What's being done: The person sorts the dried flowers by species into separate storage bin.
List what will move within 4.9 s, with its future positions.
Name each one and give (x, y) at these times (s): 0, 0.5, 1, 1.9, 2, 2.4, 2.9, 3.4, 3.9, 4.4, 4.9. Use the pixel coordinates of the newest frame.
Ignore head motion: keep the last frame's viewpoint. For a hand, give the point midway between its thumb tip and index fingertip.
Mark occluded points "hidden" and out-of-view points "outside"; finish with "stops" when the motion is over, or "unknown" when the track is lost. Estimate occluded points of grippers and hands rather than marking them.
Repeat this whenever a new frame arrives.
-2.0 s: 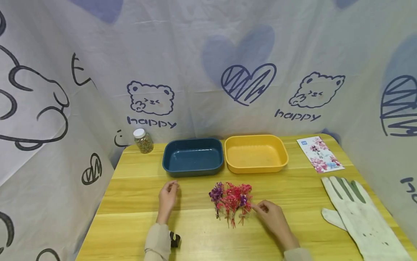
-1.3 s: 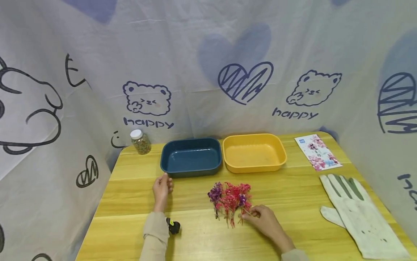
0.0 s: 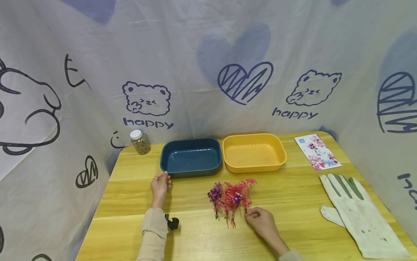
pink dried flower sprig: (246, 190) (246, 189) (250, 188) (238, 169) (235, 165) (220, 154) (209, 147) (208, 150) (203, 158) (199, 158) (199, 158)
small purple dried flower: (238, 198) (238, 198) (240, 204) (239, 217) stops
right hand: (243, 212) (246, 211) (252, 207) (236, 190) (233, 187) (223, 174) (213, 164) (214, 162) (212, 162) (210, 163) (217, 162)

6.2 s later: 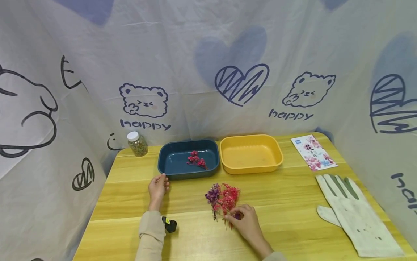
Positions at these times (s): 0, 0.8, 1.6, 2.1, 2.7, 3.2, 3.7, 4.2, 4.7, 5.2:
pink dried flower sprig: (223, 202) (224, 202) (224, 193) (224, 177) (212, 160) (205, 156) (199, 154) (197, 162) stops
right hand: (225, 211) (222, 219) (224, 205) (223, 191) (218, 176) (214, 169) (209, 162) (208, 164) (207, 165) (212, 168)

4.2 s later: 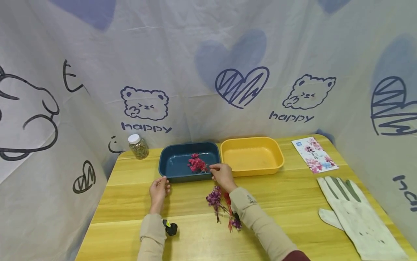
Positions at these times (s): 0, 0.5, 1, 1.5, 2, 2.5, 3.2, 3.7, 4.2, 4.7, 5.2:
red dried flower sprig: (227, 199) (227, 199) (227, 199) (227, 199) (227, 199) (227, 199) (231, 197) (231, 195) (229, 193) (230, 192) (236, 191)
right hand: (209, 166) (207, 168) (213, 170) (220, 184) (226, 207) (226, 215) (225, 218) (225, 219) (226, 216) (229, 213) (234, 213)

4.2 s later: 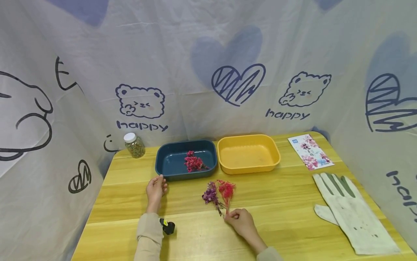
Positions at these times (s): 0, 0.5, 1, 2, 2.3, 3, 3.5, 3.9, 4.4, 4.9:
red dried flower sprig: (226, 191) (227, 190) (233, 189) (226, 176) (225, 167) (216, 157) (206, 148) (200, 146) (196, 153) (202, 154)
small purple dried flower: hidden (233, 229) (233, 228) (227, 211) (225, 201) (230, 201) stops
right hand: (223, 213) (226, 210) (232, 211) (227, 201) (225, 192) (220, 181) (212, 170) (211, 165) (208, 164) (212, 164)

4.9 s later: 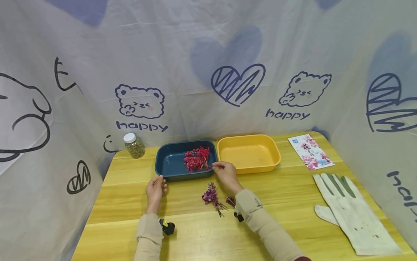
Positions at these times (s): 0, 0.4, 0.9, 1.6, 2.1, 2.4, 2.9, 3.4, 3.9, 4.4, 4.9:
sparse purple dried flower sprig: (212, 189) (212, 189) (212, 189) (212, 189) (212, 189) (211, 190) (212, 189) (219, 166) (224, 147) (226, 150) (232, 157)
left hand: (163, 173) (163, 173) (174, 183) (210, 202) (215, 202) (215, 204) (215, 204) (221, 178) (224, 158) stops
right hand: (212, 165) (223, 166) (257, 167) (274, 160) stops

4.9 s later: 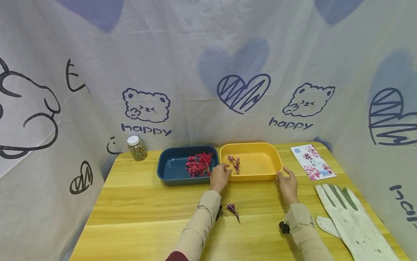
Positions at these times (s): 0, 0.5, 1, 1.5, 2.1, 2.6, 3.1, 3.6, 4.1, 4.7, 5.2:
dense purple dried flower sprig: (209, 203) (209, 203) (209, 203) (209, 203) (209, 200) (212, 196) (221, 176) (228, 159) (228, 151) (229, 159) (229, 159)
left hand: (228, 166) (227, 165) (214, 192) (213, 204) (213, 207) (212, 203) (219, 183) (226, 167) (226, 159) (227, 163) (227, 169)

